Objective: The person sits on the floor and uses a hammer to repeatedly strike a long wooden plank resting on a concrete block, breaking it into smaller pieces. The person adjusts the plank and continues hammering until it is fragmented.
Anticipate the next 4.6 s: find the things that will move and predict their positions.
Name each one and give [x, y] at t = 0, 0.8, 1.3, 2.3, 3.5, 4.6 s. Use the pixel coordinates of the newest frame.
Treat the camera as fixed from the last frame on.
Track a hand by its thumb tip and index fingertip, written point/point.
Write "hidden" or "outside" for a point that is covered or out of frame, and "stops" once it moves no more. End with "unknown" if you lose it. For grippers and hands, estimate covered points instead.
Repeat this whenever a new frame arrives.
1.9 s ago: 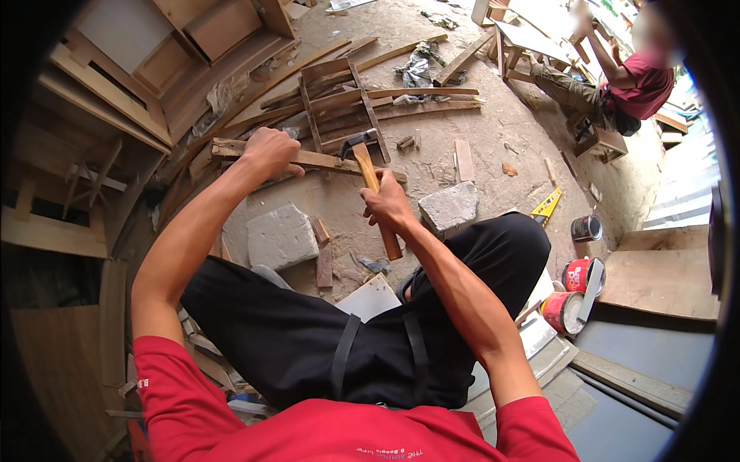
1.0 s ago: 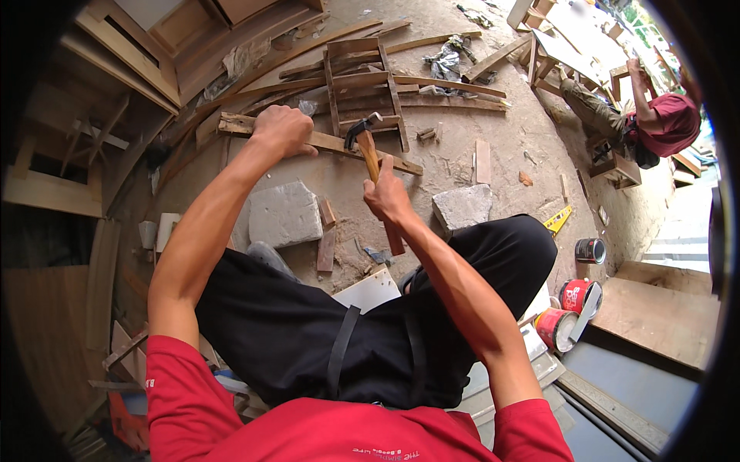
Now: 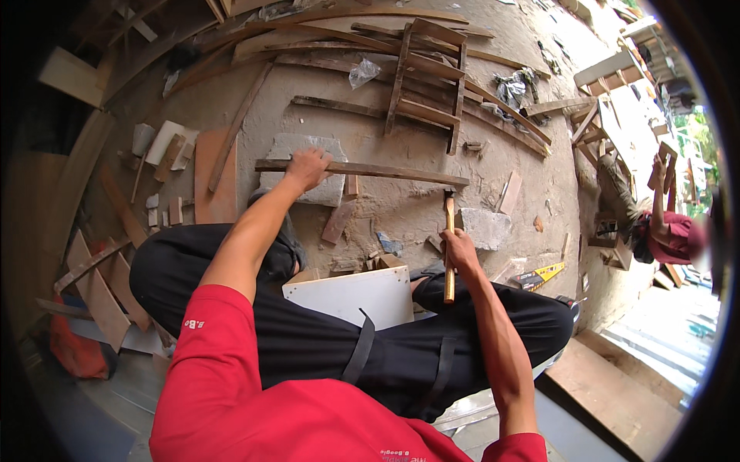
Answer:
claw hammer with wooden handle: [450, 240] [415, 236] [420, 242] [417, 238] [407, 230] [417, 226]
long weathered wooden plank: [362, 170] [377, 181] [374, 166] [381, 187] [381, 182] [381, 179]
left hand: [329, 175]/[325, 161] [344, 185]/[351, 165] [340, 185]/[340, 159] [351, 188]/[353, 172] [351, 184]/[351, 171] [352, 179]/[358, 165]
right hand: [440, 232]/[441, 237] [407, 226]/[409, 235] [413, 230]/[415, 245] [408, 225]/[410, 239] [399, 215]/[401, 230] [408, 207]/[410, 223]

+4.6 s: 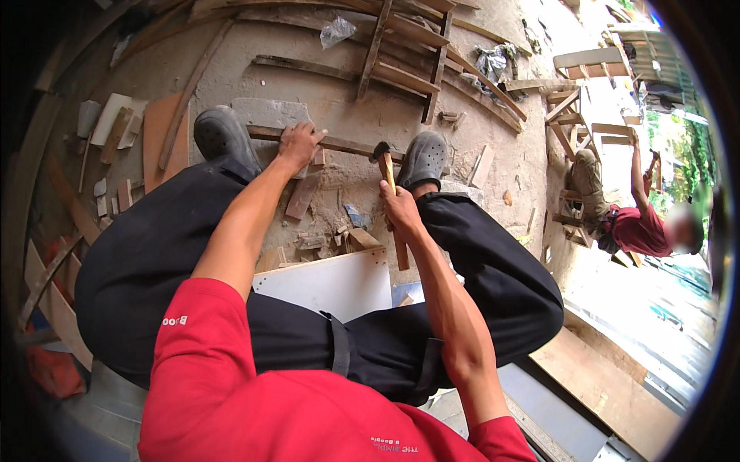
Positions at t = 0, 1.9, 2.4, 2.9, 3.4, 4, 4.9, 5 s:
claw hammer with wooden handle: [392, 201] [370, 170] [373, 160] [364, 187] [368, 170] [378, 149] [364, 186] [366, 180]
right hand: [383, 181]/[383, 197] [359, 155]/[363, 169] [361, 150]/[364, 162] [356, 162]/[361, 173] [354, 154]/[359, 168] [362, 142]/[366, 152] [353, 166]/[359, 177] [352, 164]/[359, 177]

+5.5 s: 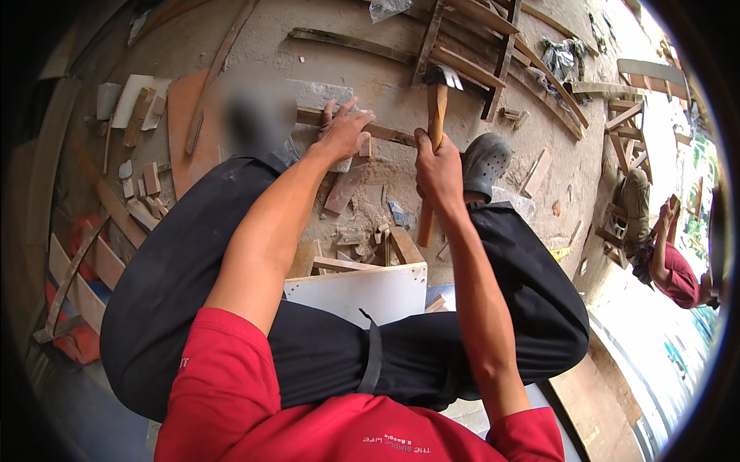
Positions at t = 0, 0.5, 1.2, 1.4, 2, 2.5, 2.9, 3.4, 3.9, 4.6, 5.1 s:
claw hammer with wooden handle: [432, 154] [413, 192] [426, 156] [427, 175] [432, 156] [419, 195] [414, 191] [451, 193] [447, 204] [441, 212] [440, 217]
long weathered wooden plank: [384, 133] [384, 133] [384, 133] [384, 133] [384, 133] [384, 133] [384, 133] [384, 133] [409, 139] [397, 133] [397, 134]
right hand: [418, 141]/[419, 152] [405, 165]/[410, 175] [407, 148]/[414, 158] [410, 157]/[418, 173] [413, 149]/[420, 160] [402, 176]/[409, 191] [400, 161]/[410, 176] [444, 171]/[446, 176] [444, 186]/[447, 189] [439, 198]/[440, 201] [436, 202]/[439, 205]

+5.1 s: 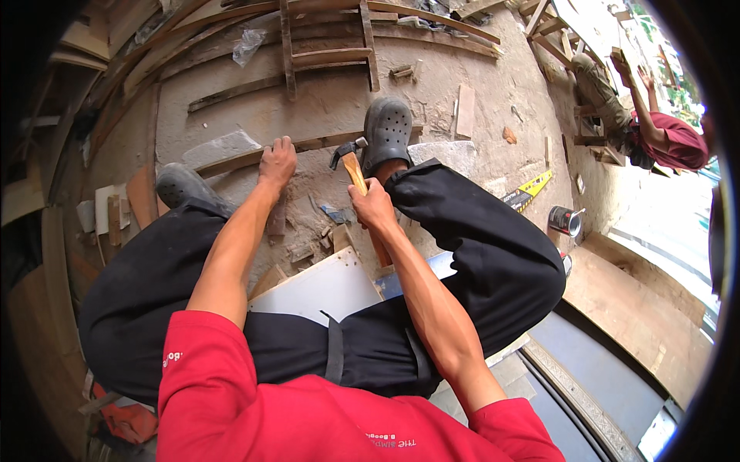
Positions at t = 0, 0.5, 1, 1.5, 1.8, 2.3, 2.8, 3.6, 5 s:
claw hammer with wooden handle: [365, 199] [352, 189] [329, 175] [328, 179] [330, 183] [324, 168] [322, 158] [323, 163] [357, 140]
long weathered wooden plank: [310, 144] [300, 146] [286, 150] stops
left hand: [289, 154]/[286, 151] [272, 159]/[256, 131] [268, 175]/[259, 137] [265, 181]/[259, 139] [265, 182]/[259, 139] unknown
right hand: [351, 186]/[362, 188] [338, 176]/[347, 176] [313, 169]/[325, 167] [311, 175]/[324, 176] [314, 177]/[326, 181] [312, 169]/[323, 176] [310, 163]/[317, 167] [309, 163]/[319, 166] [343, 149]/[355, 150]

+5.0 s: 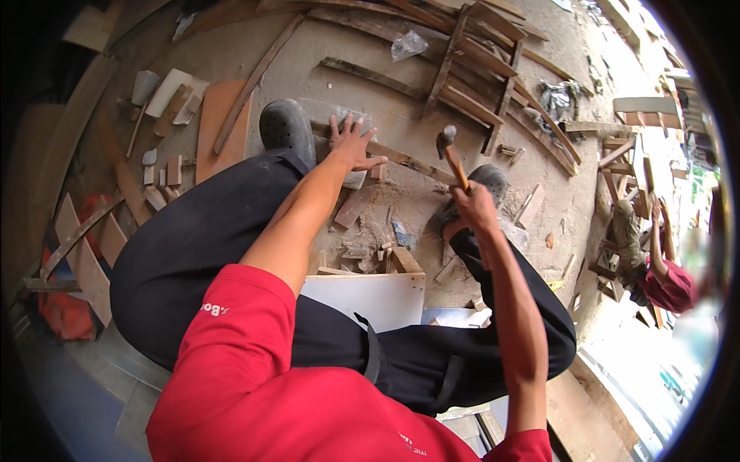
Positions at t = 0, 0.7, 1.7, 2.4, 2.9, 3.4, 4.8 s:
claw hammer with wooden handle: [467, 189] [563, 385] [508, 233] [484, 228] [477, 231] [469, 227] [564, 233]
long weathered wooden plank: [397, 157] [396, 155] [335, 147] [317, 164] [342, 185] [401, 219] [527, 219]
left hand: [385, 160]/[372, 128] [399, 154]/[399, 148] [346, 158]/[350, 141] [336, 175]/[333, 157] [364, 197]/[349, 187] [412, 227]/[402, 213] [481, 208]/[476, 169]
right hand: [454, 190]/[458, 195] [585, 368]/[570, 377] [528, 191]/[523, 207] [484, 191]/[477, 201] [468, 204]/[468, 213] [440, 232]/[460, 213] [538, 241]/[566, 244]

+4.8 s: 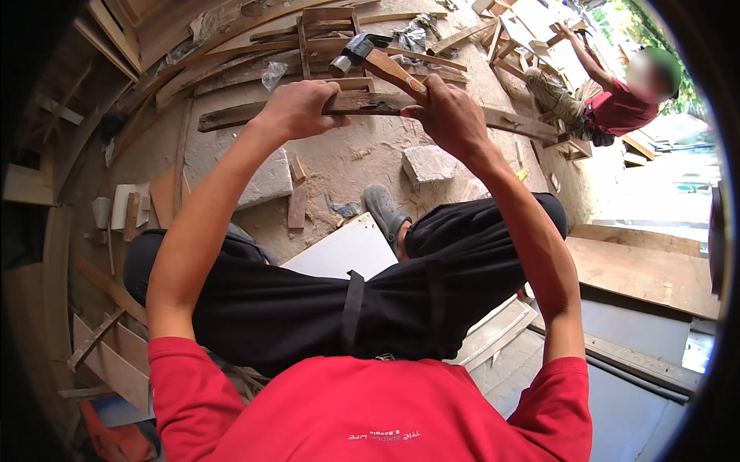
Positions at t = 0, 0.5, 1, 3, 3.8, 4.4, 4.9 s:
claw hammer with wooden handle: [419, 92] [403, 115] [397, 106] [363, 146] [379, 159] [385, 169] [383, 172]
long weathered wooden plank: [382, 105] [307, 136] [303, 144] [277, 172] [279, 157] [296, 166] [296, 167]
left hand: [347, 123]/[327, 104] [287, 152]/[273, 137] [265, 171]/[250, 162] [248, 194]/[226, 190] [266, 175]/[249, 167] [282, 184]/[271, 173] [279, 187]/[275, 171]
right hand: [403, 112]/[430, 100] [390, 125]/[409, 124] [386, 116]/[404, 116] [361, 149]/[363, 148] [369, 161]/[376, 161] [371, 168]/[386, 171] [370, 172]/[378, 175]

